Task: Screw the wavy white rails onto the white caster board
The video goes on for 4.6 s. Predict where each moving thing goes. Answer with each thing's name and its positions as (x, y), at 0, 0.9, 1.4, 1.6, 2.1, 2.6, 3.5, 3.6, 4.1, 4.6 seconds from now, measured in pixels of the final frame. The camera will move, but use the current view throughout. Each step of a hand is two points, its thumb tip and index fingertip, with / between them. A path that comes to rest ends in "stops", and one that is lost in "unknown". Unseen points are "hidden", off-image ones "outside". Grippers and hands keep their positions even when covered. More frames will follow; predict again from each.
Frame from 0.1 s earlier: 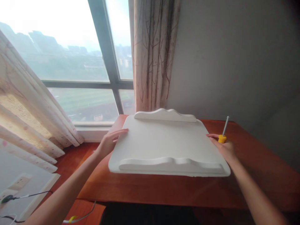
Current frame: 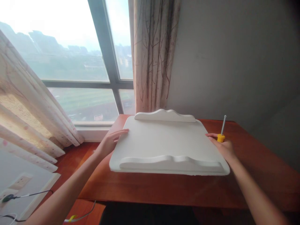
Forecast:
white caster board with wavy rails: (167, 141) (166, 140) (166, 140) (166, 140) (166, 140) (166, 140) (181, 127) (186, 127) (203, 127) (207, 128)
yellow and black screwdriver: (221, 137) (202, 145) (179, 139) (178, 138) (212, 119) stops
left hand: (126, 140)/(127, 134) (119, 147)/(119, 140) (121, 153)/(121, 144) (122, 155)/(121, 143) (121, 160)/(120, 146) (122, 160)/(120, 146) (151, 142)/(147, 133) (158, 140)/(154, 132) (178, 139)/(171, 130) (179, 138)/(172, 129)
right hand: (210, 137)/(208, 136) (204, 149)/(197, 139) (183, 143)/(177, 136) (182, 141)/(177, 135) (209, 147)/(206, 141) (225, 162)/(223, 155) unknown

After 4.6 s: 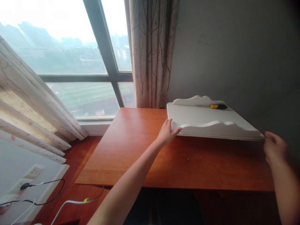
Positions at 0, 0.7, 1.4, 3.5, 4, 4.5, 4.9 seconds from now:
left hand: (180, 128)/(173, 120) (181, 166)/(179, 148) unknown
right hand: (264, 134)/(265, 132) (183, 150)/(178, 137) unknown

